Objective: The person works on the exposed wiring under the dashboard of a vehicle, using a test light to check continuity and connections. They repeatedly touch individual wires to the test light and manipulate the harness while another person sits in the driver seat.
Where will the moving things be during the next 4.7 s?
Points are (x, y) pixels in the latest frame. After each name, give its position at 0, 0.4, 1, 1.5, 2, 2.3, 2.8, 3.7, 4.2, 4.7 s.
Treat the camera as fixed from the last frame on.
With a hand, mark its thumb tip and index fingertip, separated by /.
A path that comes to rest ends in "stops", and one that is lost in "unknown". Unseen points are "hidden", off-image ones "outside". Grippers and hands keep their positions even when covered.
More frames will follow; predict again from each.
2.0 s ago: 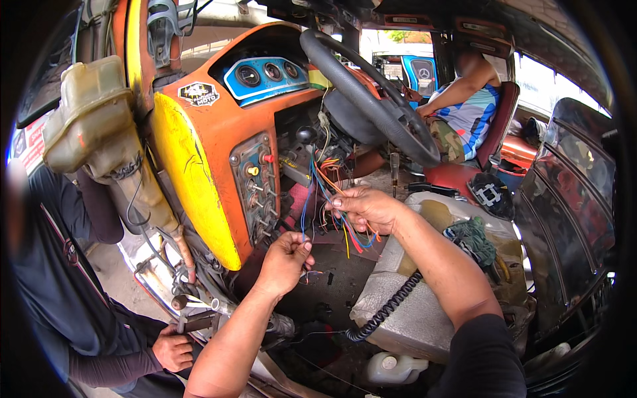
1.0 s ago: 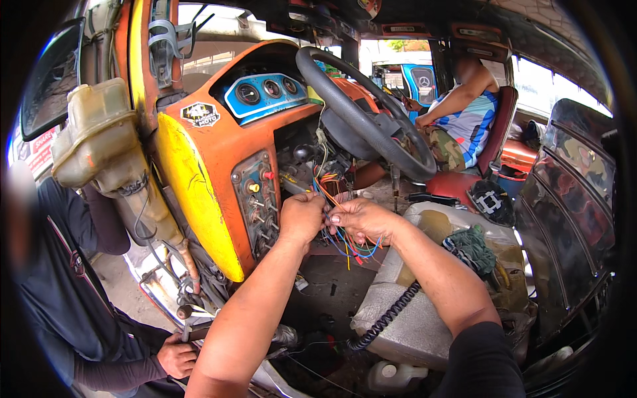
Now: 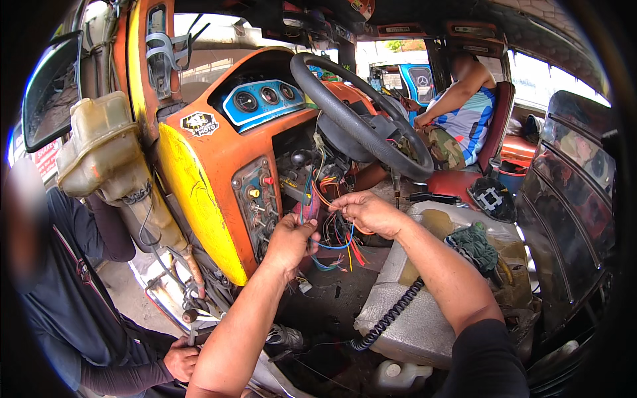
left hand: (314, 221)/(312, 224) (321, 216)/(321, 209) (310, 196)/(311, 196) (313, 224)/(313, 216) (303, 197)/(297, 194) (322, 235)/(322, 231) (311, 228)/(307, 226) (311, 240)/(310, 237) (293, 247)/(293, 246) (294, 248)/(297, 248)
right hand: (341, 213)/(330, 210) (333, 216)/(327, 214) (339, 201)/(338, 203) (334, 215)/(328, 215) (341, 247)/(327, 220) (342, 224)/(335, 193) (338, 233)/(341, 208) (344, 231)/(346, 227) (361, 253)/(346, 244) (359, 249)/(351, 247)

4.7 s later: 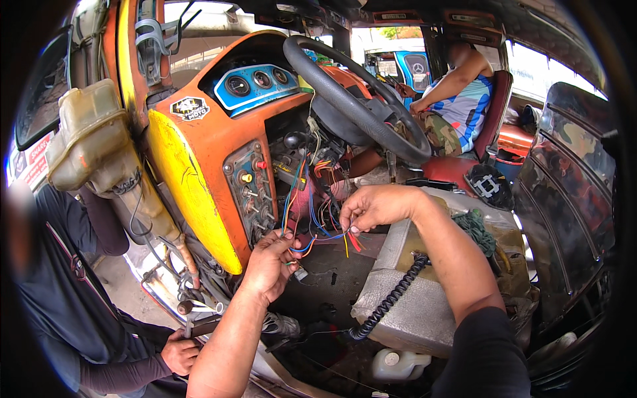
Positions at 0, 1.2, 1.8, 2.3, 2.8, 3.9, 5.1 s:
bundle of multicolored wires: (313, 205) (301, 208) (304, 207) (304, 207) (302, 208) (297, 208) (298, 204)
left hand: (289, 234)/(291, 234) (297, 249)/(291, 247) (304, 256)/(297, 248) (300, 255)/(293, 247) (302, 260)/(291, 245) (300, 248)/(286, 243) (297, 243)/(287, 243)
right hand: (355, 235)/(347, 232) (331, 234)/(329, 230) (327, 230)/(309, 225) (323, 257)/(322, 254) (319, 257)/(327, 259) (316, 249)/(317, 247) (309, 249)/(306, 245)

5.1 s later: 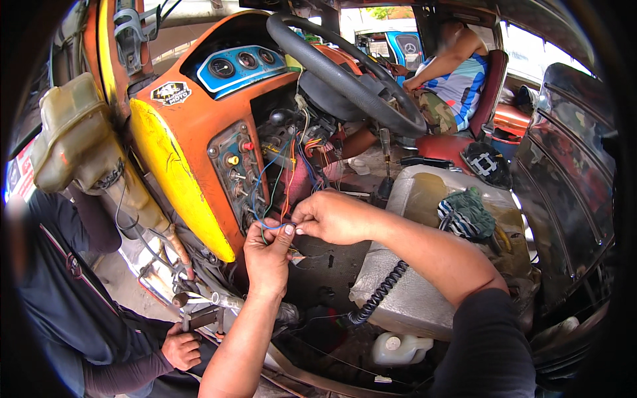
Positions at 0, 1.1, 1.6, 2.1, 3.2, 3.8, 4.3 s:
bundle of multicolored wires: (289, 185) (300, 194) (305, 191) (301, 194) (300, 198) (303, 190) (300, 192)
left hand: (290, 226)/(279, 226) (283, 247)/(292, 250) (297, 257)/(308, 261) (291, 259)/(302, 262) (283, 262)/(296, 264) (278, 259)/(289, 262) (283, 259)/(295, 262)
right hand: (302, 232)/(299, 228) (305, 221)/(309, 224) (314, 229)/(320, 231) (311, 240)/(322, 243) (311, 248)/(322, 246) (314, 249)/(325, 244) (317, 249)/(328, 242)

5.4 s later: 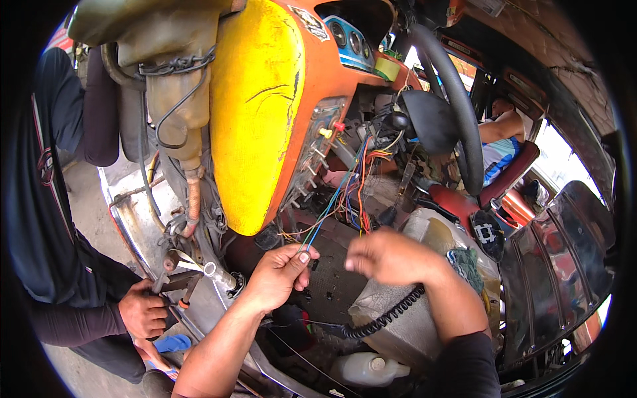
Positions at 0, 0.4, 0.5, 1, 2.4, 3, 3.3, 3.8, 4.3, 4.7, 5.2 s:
bundle of multicolored wires: (350, 193) (354, 195) (353, 199) (347, 201) (352, 189) (356, 197) (376, 200) (376, 200) (376, 200) (367, 200) (361, 198)
thin gray wire: hidden hidden hidden hidden outside outside (310, 371) (295, 322) (287, 309) (288, 338) (304, 265)
left hand: (307, 253)/(316, 259) (308, 255)/(316, 259) (309, 257)/(319, 260) (312, 264)/(319, 260) outside outside (280, 372)/(292, 378) (287, 349)/(278, 331) (290, 322)/(297, 316) (310, 278)/(314, 274) (316, 252)/(311, 238)
right hand: (352, 262)/(356, 259) (358, 208)/(361, 180) (357, 206)/(355, 186) (341, 222)/(333, 222) (349, 227)/(344, 221) (355, 231)/(361, 230) (370, 277)/(359, 245) (334, 315)/(336, 310) (396, 238)/(391, 226) (375, 251)/(371, 240) (378, 247)/(376, 242)

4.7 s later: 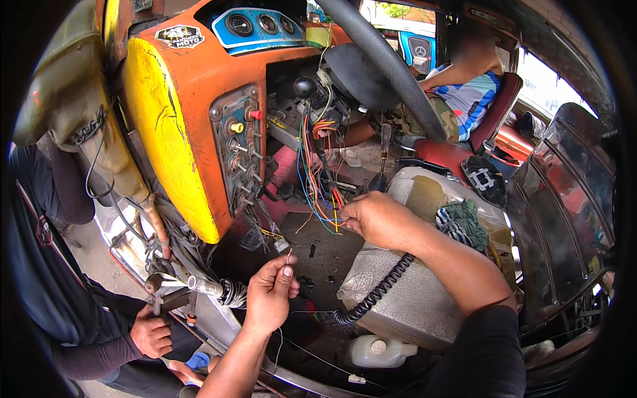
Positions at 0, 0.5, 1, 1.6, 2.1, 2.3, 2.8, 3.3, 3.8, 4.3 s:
bundle of multicolored wires: (315, 179) (314, 178) (313, 178) (313, 176) (307, 182) (303, 177) (301, 172) (292, 178) stops
test light with black coiled cord: (390, 280) (390, 280) (390, 280) (390, 280) (390, 280) (390, 280) (442, 283) (364, 292) (377, 291) (376, 291)
thin gray wire: (281, 333) (288, 257) (292, 253) (290, 249) (301, 270) hidden hidden hidden hidden hidden
left hand: (289, 271)/(294, 265) (295, 242)/(289, 228) (298, 240)/(299, 235) (294, 238)/(294, 235) (300, 234)/(308, 233) (298, 233)/(306, 229) (294, 229)/(301, 225) stops
right hand: (352, 228)/(344, 218) (354, 223)/(350, 218) (349, 228)/(345, 226) (347, 231)/(343, 227) (340, 245)/(336, 241) (383, 221)/(383, 208) (433, 237)/(438, 213) (332, 232)/(324, 231) (328, 232)/(323, 218) (324, 236)/(316, 239)

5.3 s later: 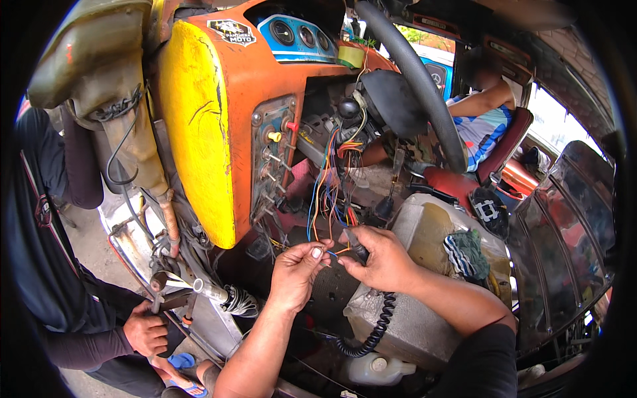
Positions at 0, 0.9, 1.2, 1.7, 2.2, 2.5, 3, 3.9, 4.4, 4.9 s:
test light with black coiled cord: (389, 301) (390, 298) (384, 297) (382, 295) (380, 293) (381, 293) (383, 294) (386, 295) (415, 280) (389, 284)
thin gray wire: hidden hidden hidden (315, 287) (316, 295) (319, 300) (314, 299) (320, 274) (315, 272) (323, 277)
left hand: (317, 250)/(324, 247) (317, 252)/(325, 249) (317, 255)/(325, 250) (318, 259)/(325, 257) (319, 263)/(319, 255) (327, 266)/(330, 249) (325, 269)/(331, 258) (320, 269)/(326, 263) (319, 272)/(322, 268) (326, 276)/(330, 274)
right hand: (343, 258)/(345, 236) (344, 248)/(346, 248) (344, 249)/(341, 247) (346, 242)/(343, 244) (349, 238)/(346, 240) (349, 238)/(346, 240) (352, 237)/(349, 238) (355, 246)/(353, 242) (376, 231)/(377, 226) (353, 226)/(345, 216)

